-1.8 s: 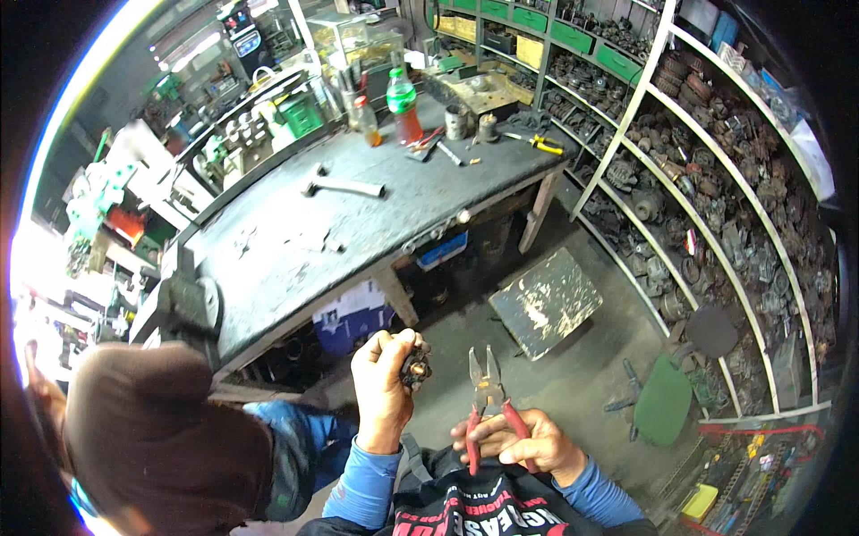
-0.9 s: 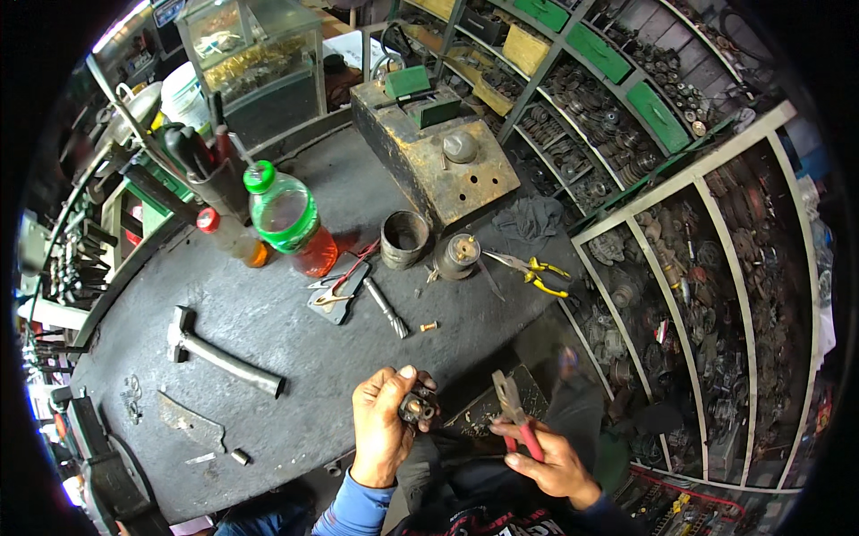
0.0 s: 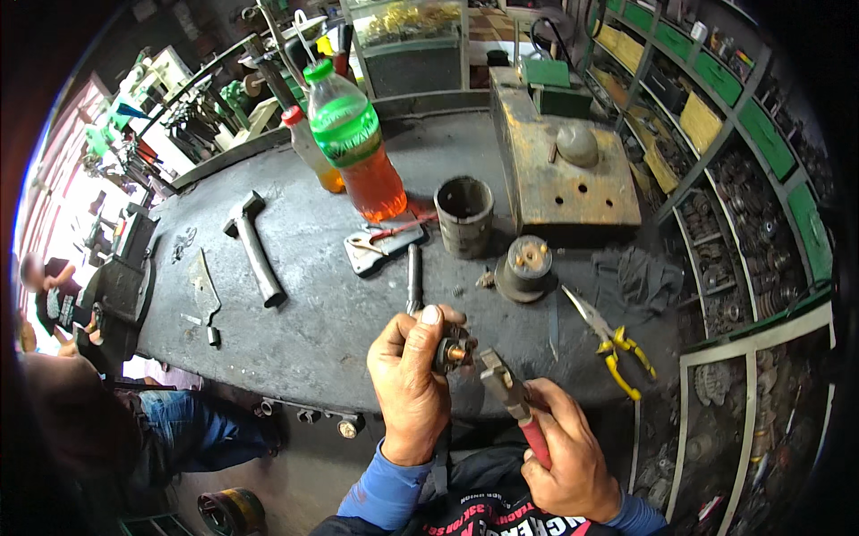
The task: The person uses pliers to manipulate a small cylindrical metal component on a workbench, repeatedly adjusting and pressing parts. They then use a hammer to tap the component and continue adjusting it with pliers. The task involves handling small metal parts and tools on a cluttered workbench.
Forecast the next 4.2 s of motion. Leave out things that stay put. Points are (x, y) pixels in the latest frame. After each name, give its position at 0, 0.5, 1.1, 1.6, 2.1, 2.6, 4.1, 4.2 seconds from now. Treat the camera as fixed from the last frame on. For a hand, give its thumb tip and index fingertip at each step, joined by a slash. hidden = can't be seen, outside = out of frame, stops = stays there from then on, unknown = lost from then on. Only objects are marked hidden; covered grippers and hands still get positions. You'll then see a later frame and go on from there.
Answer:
black solenoid cap with copper stud: (452, 350) (430, 403) hidden hidden hidden (420, 418) (451, 420) (451, 421)
red-handled combination pliers: (518, 406) (489, 451) hidden hidden hidden (565, 429) (482, 465) (481, 465)
left hand: (424, 312)/(443, 324) (408, 372)/(405, 400) (395, 518)/(404, 524) (417, 514)/(422, 521) (419, 520)/(419, 526) (391, 388)/(404, 388) (470, 427)/(438, 437) (470, 427)/(438, 437)
right hand: (529, 457)/(518, 405) (478, 496)/(468, 462) (577, 524)/(574, 523) (569, 525)/(567, 523) (579, 520)/(578, 517) (556, 465)/(551, 435) (487, 514)/(472, 475) (487, 513)/(472, 476)

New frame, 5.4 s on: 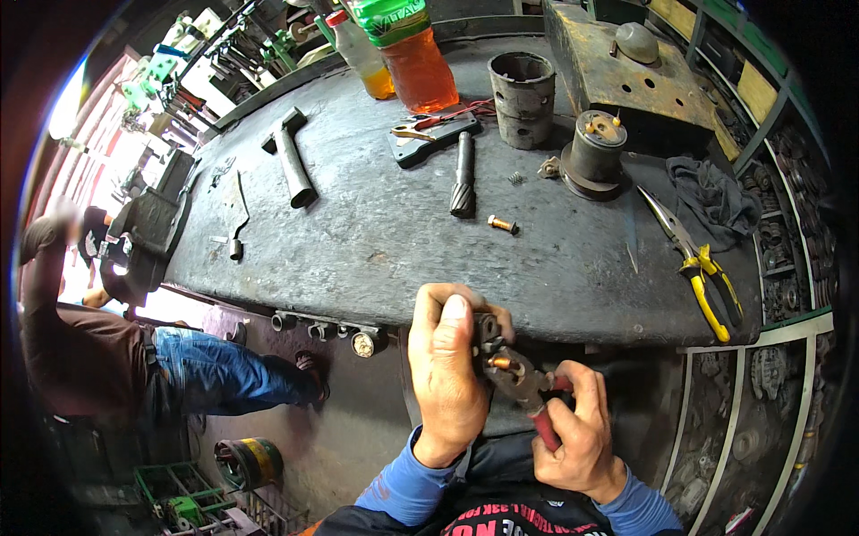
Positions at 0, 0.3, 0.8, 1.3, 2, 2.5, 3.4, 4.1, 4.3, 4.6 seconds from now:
black solenoid cap with copper stud: (489, 343) (496, 347) (486, 332) (496, 340) (516, 332) (512, 333) (526, 328) (521, 307) stops
left hand: (449, 300)/(477, 312) (453, 313)/(496, 333) (452, 335)/(467, 345) (463, 331)/(473, 343) (477, 314)/(494, 333) (477, 309)/(491, 328) (492, 311)/(505, 327) (483, 275)/(501, 307) (477, 284)/(493, 311) (480, 296)/(496, 315)
right hand: (538, 430)/(545, 416) (550, 420)/(563, 408) (532, 437)/(539, 396) (524, 440)/(532, 417) (532, 434)/(544, 403) (529, 434)/(543, 414) (525, 436)/(539, 414) (532, 431)/(546, 392) (532, 440)/(546, 383) (524, 438)/(541, 393)

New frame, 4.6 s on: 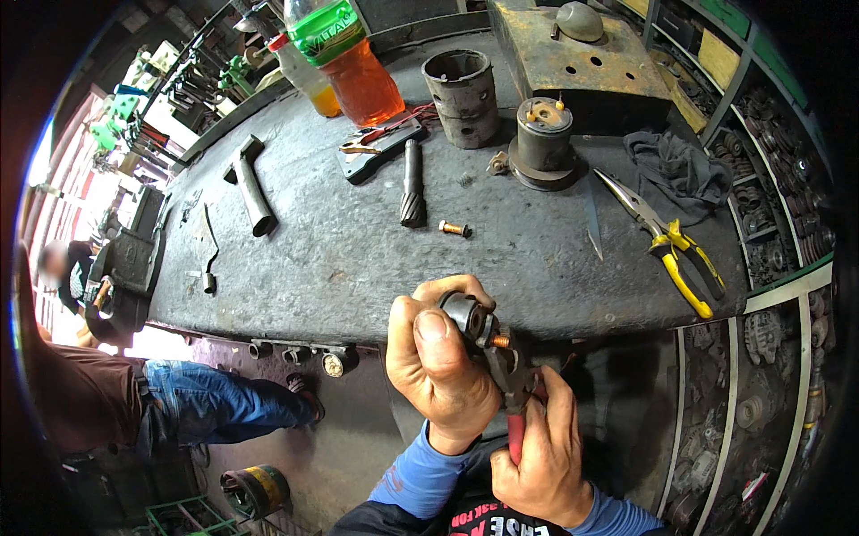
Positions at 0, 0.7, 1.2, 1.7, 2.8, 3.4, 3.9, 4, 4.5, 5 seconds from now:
black solenoid cap with copper stud: (470, 320) (506, 319) (490, 320) (482, 316) (473, 334) (490, 324) (469, 324) (470, 328) (496, 318) (475, 323)
red-handled combination pliers: (517, 394) (547, 369) (529, 381) (527, 379) (527, 388) (545, 376) (519, 386) (519, 389) (554, 369) (519, 425)
left hand: (425, 309)/(449, 324) (476, 270)/(489, 309) (451, 298)/(483, 310) (443, 276)/(476, 308) (422, 320)/(469, 321) (451, 280)/(484, 312) (418, 309)/(459, 324) (418, 306)/(457, 325) (462, 273)/(487, 309) (438, 291)/(456, 317)
right hand: (507, 440)/(516, 394) (546, 395)/(559, 377) (515, 433)/(531, 393) (528, 422)/(538, 400) (516, 434)/(528, 407) (550, 406)/(560, 383) (506, 436)/(521, 400) (505, 434)/(520, 404) (559, 392)/(569, 376) (538, 502)/(499, 466)

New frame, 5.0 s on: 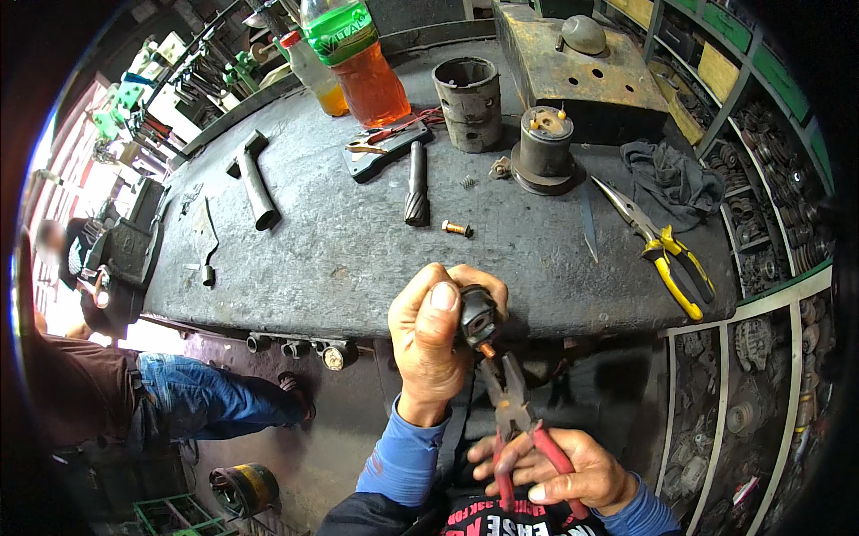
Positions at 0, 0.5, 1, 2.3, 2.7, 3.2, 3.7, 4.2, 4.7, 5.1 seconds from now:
black solenoid cap with copper stud: (476, 316) (462, 344) (459, 350) (401, 323) (423, 337) (431, 343) (450, 351) (475, 353) (471, 348) (447, 327)
red-handled combination pliers: (515, 419) (494, 438) (489, 439) (476, 432) (464, 439) (469, 439) (471, 443) (493, 423) (509, 383) (537, 416)
left hand: (443, 283)/(457, 311) (418, 325)/(443, 340) (419, 323)/(442, 343) (338, 300)/(380, 315) (365, 317)/(402, 330) (373, 324)/(411, 335) (414, 323)/(428, 345) (466, 315)/(463, 327) (454, 284)/(449, 321) (420, 282)/(427, 318)
right hand: (534, 495)/(496, 460) (555, 521)/(489, 501) (541, 521)/(510, 495) (526, 515)/(464, 495) (520, 523)/(449, 512) (529, 523)/(480, 510) (528, 519)/(488, 504) (505, 491)/(496, 466) (523, 416)/(531, 394) (543, 481)/(518, 445)

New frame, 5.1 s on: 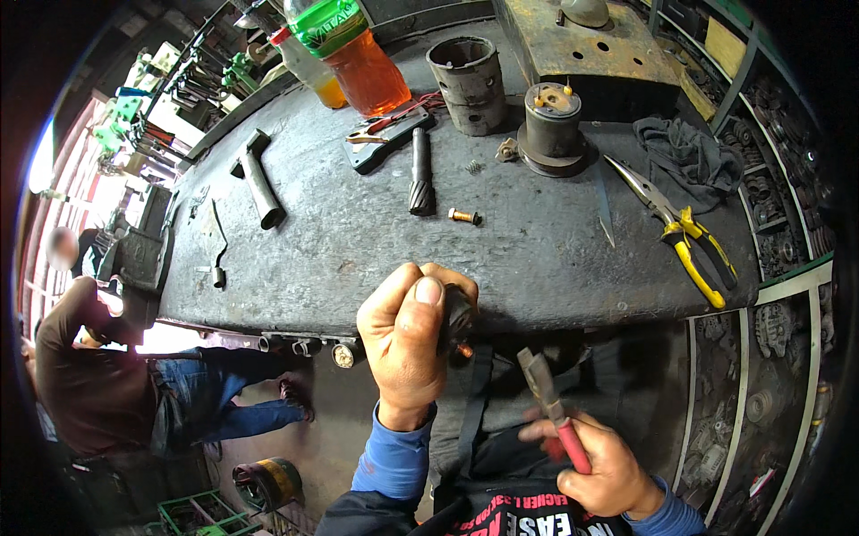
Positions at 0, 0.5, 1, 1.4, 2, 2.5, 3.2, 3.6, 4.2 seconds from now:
black solenoid cap with copper stud: (456, 322) (450, 353) (459, 351) (487, 354) (491, 339) (442, 309) (459, 357) (465, 359) (487, 353)
red-handled combination pliers: (554, 410) (496, 442) (495, 438) (509, 432) (543, 373) (577, 391) (495, 438) (497, 440) (512, 433)
left hand: (425, 276)/(436, 313) (405, 341)/(423, 352) (422, 334)/(436, 351) (474, 315)/(464, 340) (479, 273)/(464, 326) (418, 258)/(438, 301) (419, 344)/(438, 355) (432, 348)/(444, 360) (481, 332)/(452, 356)
right hand: (559, 478)/(535, 440) (565, 520)/(490, 504) (560, 509)/(502, 501) (526, 502)/(517, 480) (562, 394)/(580, 378) (597, 430)/(598, 395) (560, 517)/(479, 495) (556, 518)/(493, 502) (531, 504)/(514, 481)

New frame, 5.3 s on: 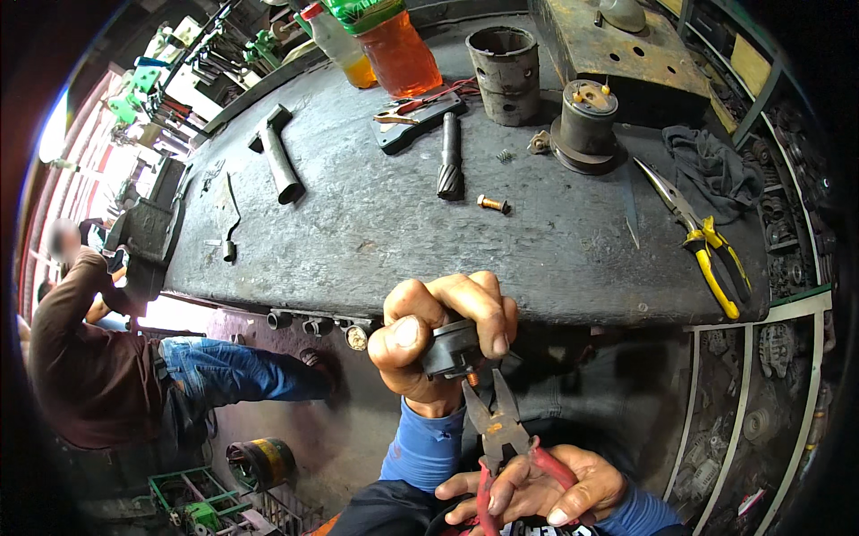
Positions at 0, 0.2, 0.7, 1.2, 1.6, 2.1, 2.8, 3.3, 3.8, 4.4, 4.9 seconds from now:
black solenoid cap with copper stud: (452, 350) (452, 352) (463, 343) (483, 332) (485, 331) (516, 341) (476, 328) (473, 328) (497, 331) (484, 332) (478, 333)
red-handled combination pliers: (506, 440) (500, 431) (506, 421) (509, 415) (510, 412) (534, 385) (516, 404) (514, 411) (524, 412) (511, 415) (507, 413)
left hand: (395, 331)/(431, 341) (394, 333)/(433, 342) (402, 329)/(449, 329) (461, 322)/(457, 328) (466, 306)/(457, 327) (500, 288)/(498, 301) (445, 310)/(455, 317) (441, 315)/(457, 317) (478, 307)/(467, 323) (449, 313)/(457, 325) (438, 312)/(457, 317)
right hand: (568, 520)/(489, 510) (558, 511)/(493, 507) (557, 496)/(513, 486) (542, 492)/(488, 470) (544, 489)/(521, 470) (530, 432)/(538, 389) (559, 482)/(493, 449) (565, 479)/(516, 473) (536, 471)/(521, 440) (544, 493)/(488, 460) (546, 487)/(485, 463)

